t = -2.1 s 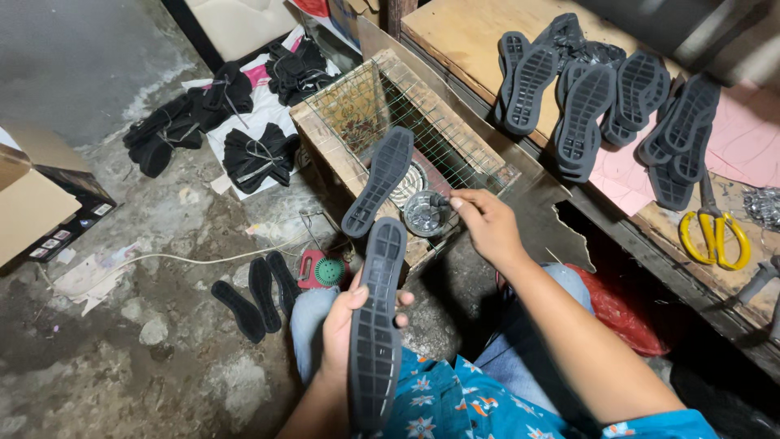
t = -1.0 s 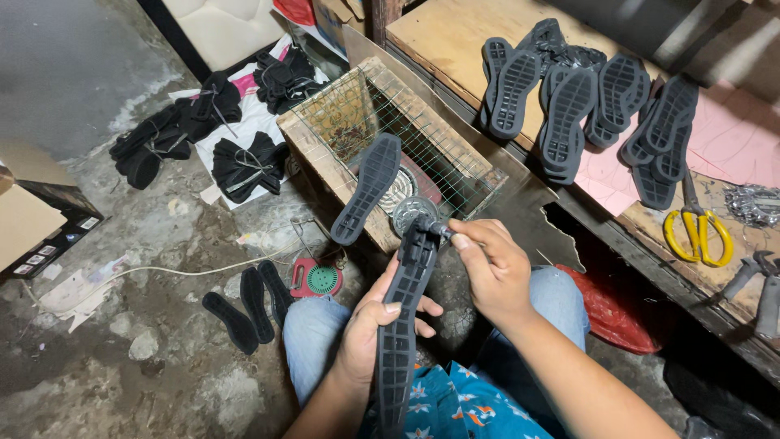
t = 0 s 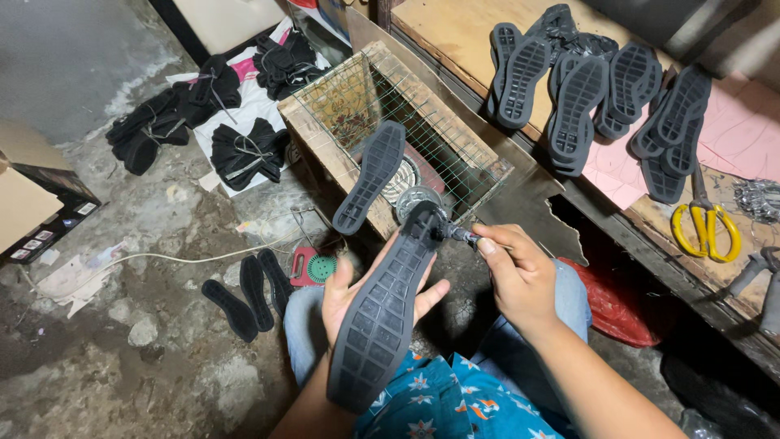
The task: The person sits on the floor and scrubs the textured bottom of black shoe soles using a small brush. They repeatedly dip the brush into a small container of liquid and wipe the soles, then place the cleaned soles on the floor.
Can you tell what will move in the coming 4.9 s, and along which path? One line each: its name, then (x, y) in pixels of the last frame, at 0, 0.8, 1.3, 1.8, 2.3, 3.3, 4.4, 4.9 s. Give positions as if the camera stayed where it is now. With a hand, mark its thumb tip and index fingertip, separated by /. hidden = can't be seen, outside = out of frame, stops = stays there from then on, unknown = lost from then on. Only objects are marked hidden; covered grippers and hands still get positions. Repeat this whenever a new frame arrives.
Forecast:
black shoe sole: (385, 305) (403, 277) (422, 274) (410, 260) (418, 238) (440, 243) (439, 277) (425, 294)
small dark brush: (461, 234) (444, 303) (468, 258) (453, 300) (453, 284) (434, 314) (431, 290) (448, 263)
left hand: (349, 264)/(407, 231) (370, 240)/(413, 210) (388, 252)/(435, 202) (375, 241)/(412, 190) (383, 221)/(416, 172) (418, 215)/(446, 181) (370, 233)/(453, 212) (356, 253)/(444, 229)
right hand: (485, 245)/(477, 231) (474, 308)/(462, 297) (495, 271)/(483, 261) (490, 295)/(473, 287) (479, 303)/(468, 291) (457, 323)/(446, 307) (465, 311)/(447, 297) (471, 277)/(465, 261)

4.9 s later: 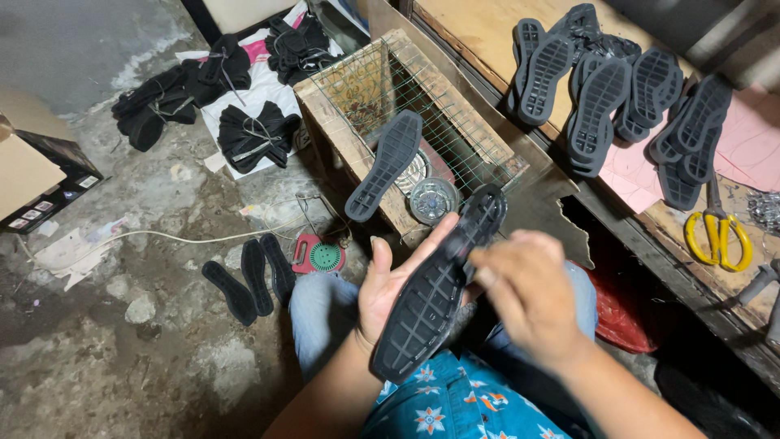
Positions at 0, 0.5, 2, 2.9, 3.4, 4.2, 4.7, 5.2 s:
black shoe sole: (438, 283) (432, 286) (423, 225) (409, 246) (413, 280) (405, 303) (407, 307) (413, 294)
small dark brush: (463, 252) (491, 221) (429, 310) (485, 268) (489, 247) (500, 243) (497, 237) (462, 281)
left hand: (371, 237)/(459, 219) (359, 240)/(456, 226) (356, 188)/(418, 161) (320, 221)/(413, 178) (359, 238)/(432, 215) (369, 286)/(425, 240) (378, 290)/(432, 249) (377, 277)/(437, 236)
right hand: (486, 268)/(481, 252) (506, 243)/(501, 231) (456, 348)/(438, 321) (510, 290)/(503, 270) (512, 273)/(503, 256) (535, 247)/(523, 235) (519, 251)/(509, 236) (484, 292)/(474, 279)

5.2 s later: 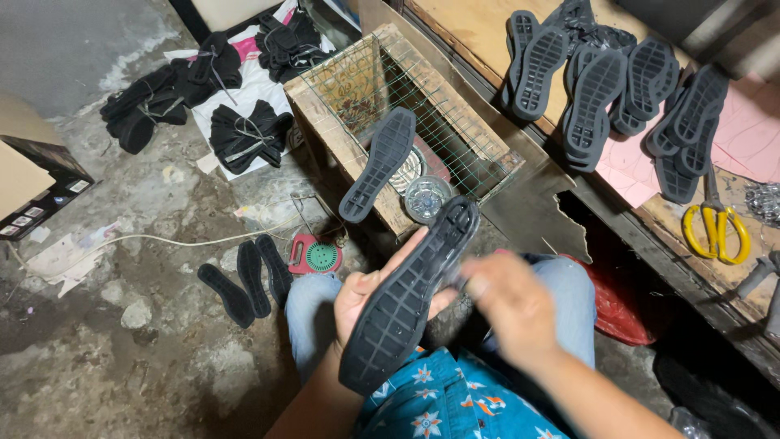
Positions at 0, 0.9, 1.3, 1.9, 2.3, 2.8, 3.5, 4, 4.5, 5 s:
black shoe sole: (407, 294) (432, 257) (422, 238) (424, 230) (432, 232) (430, 226) (411, 222) (414, 257) (392, 287) (396, 298)
small dark brush: (457, 279) (458, 245) (450, 261) (438, 274) (415, 318) (417, 305) (435, 303) (487, 220) (515, 212) (456, 241)
left hand: (370, 278)/(430, 234) (384, 224)/(448, 202) (368, 204)/(435, 176) (368, 190)/(429, 164) (376, 192)/(441, 170) (373, 186)/(431, 164) (328, 191)/(409, 155) (339, 221)/(432, 193) (351, 264)/(416, 227) (361, 274)/(422, 238)
right hand: (479, 290)/(470, 277) (473, 267)/(462, 261) (476, 281)/(465, 268) (463, 291)/(453, 279) (439, 320)/(428, 303) (443, 318)/(434, 301) (472, 304)/(461, 291) (517, 231)/(503, 220) (547, 217)/(531, 207) (480, 250)/(469, 239)

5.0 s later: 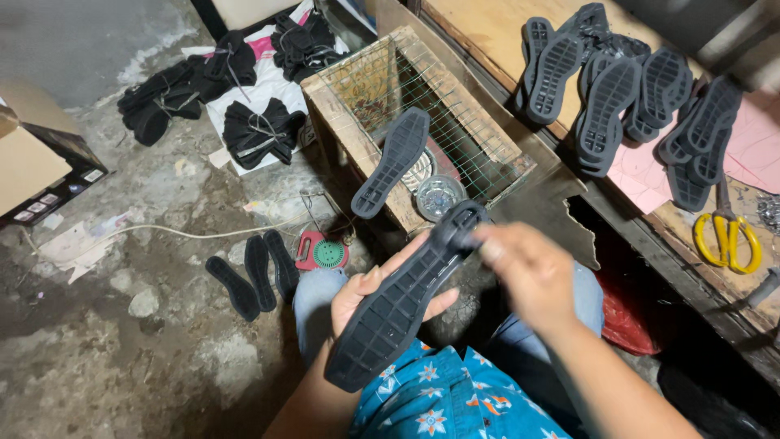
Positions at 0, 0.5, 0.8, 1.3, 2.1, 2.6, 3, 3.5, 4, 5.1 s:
black shoe sole: (402, 296) (408, 277) (373, 266) (278, 295) (240, 339) (237, 328) (212, 311) stops
black shoe sole: (392, 162) (392, 162) (392, 162) (392, 162) (392, 162) (392, 162) (392, 162) (392, 162) (388, 174) (398, 284)
small dark brush: (467, 240) (427, 249) (383, 255) (381, 251) (495, 202) (500, 202) (499, 203) (494, 218) (490, 210) (473, 178)
left hand: (371, 268)/(433, 236) (344, 240)/(412, 215) (310, 249)/(361, 231) (222, 339)/(236, 292) (199, 344)/(198, 331) (186, 316)/(195, 303) (200, 311)/(177, 301) (361, 231)/(339, 205) (402, 196)/(374, 158) (384, 257)/(410, 217)
right hand: (490, 250)/(479, 239) (451, 261)/(442, 250) (405, 260)/(397, 253) (409, 250)/(398, 237) (507, 195)/(500, 194) (507, 195)/(502, 195) (511, 198)/(505, 197) (522, 223)/(508, 213) (510, 219)/(504, 210) (491, 180)/(481, 175)

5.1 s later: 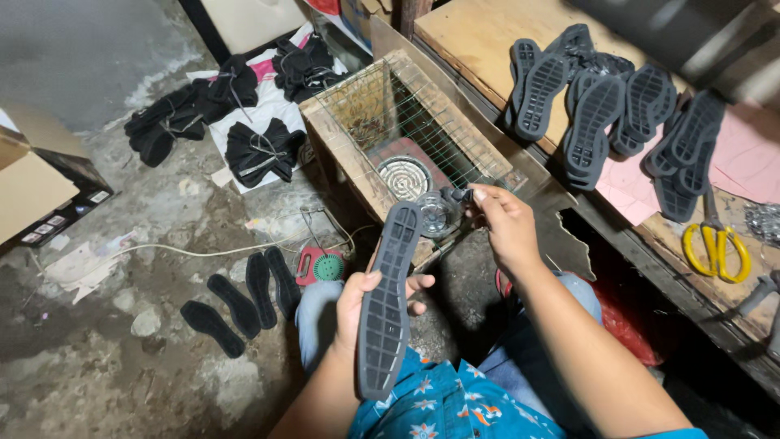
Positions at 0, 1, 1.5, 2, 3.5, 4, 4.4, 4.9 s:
black shoe sole: (388, 300) (410, 291) (400, 289) (404, 269) (408, 184) (422, 202) (423, 212) (436, 217)
small dark brush: (461, 195) (461, 211) (457, 225) (457, 235) (430, 282) (425, 277) (415, 285) (434, 244)
left hand: (372, 274)/(399, 234) (405, 273)/(416, 219) (385, 266)/(412, 219) (371, 233)/(428, 224) (384, 168)/(412, 110) (402, 175)/(430, 140) (406, 182)/(431, 153) (374, 182)/(438, 155)
right hand: (478, 197)/(468, 192) (480, 218)/(470, 209) (479, 227)/(467, 219) (480, 242)/(466, 233) (463, 284)/(451, 271) (451, 290)/(437, 275) (446, 294)/(433, 277) (458, 258)/(446, 247)

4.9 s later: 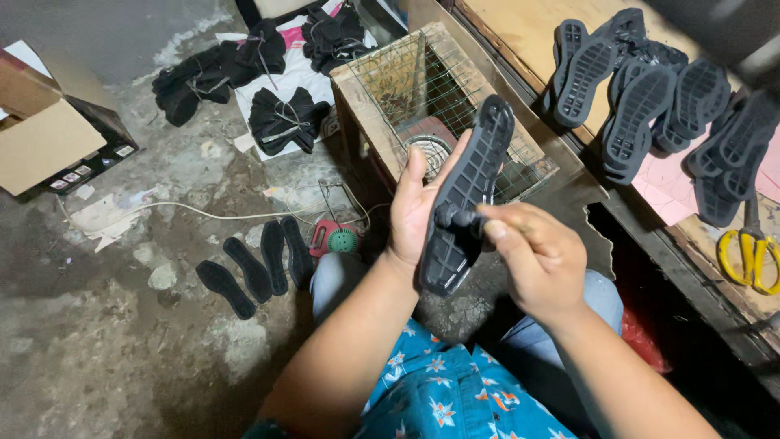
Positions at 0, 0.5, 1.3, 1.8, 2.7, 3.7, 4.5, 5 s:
black shoe sole: (467, 195) (424, 207) (387, 219) (406, 220) (451, 245) (439, 198) (424, 188) (438, 215)
small dark brush: (466, 219) (476, 197) (468, 194) (484, 193) (497, 181) (439, 283) (455, 270) (464, 271)
left hand: (409, 150)/(476, 129) (353, 168)/(429, 136) (326, 193)/(396, 162) (347, 188)/(411, 162) (394, 206)/(464, 187) (375, 155)/(441, 127) (354, 153)/(425, 119) (367, 177)/(446, 151)
right hand: (489, 237)/(477, 224) (501, 210)/(495, 198) (474, 197)/(474, 190) (496, 197)/(494, 191) (513, 187)/(502, 176) (463, 290)/(451, 276) (479, 289)/(468, 272) (495, 269)/(486, 258)

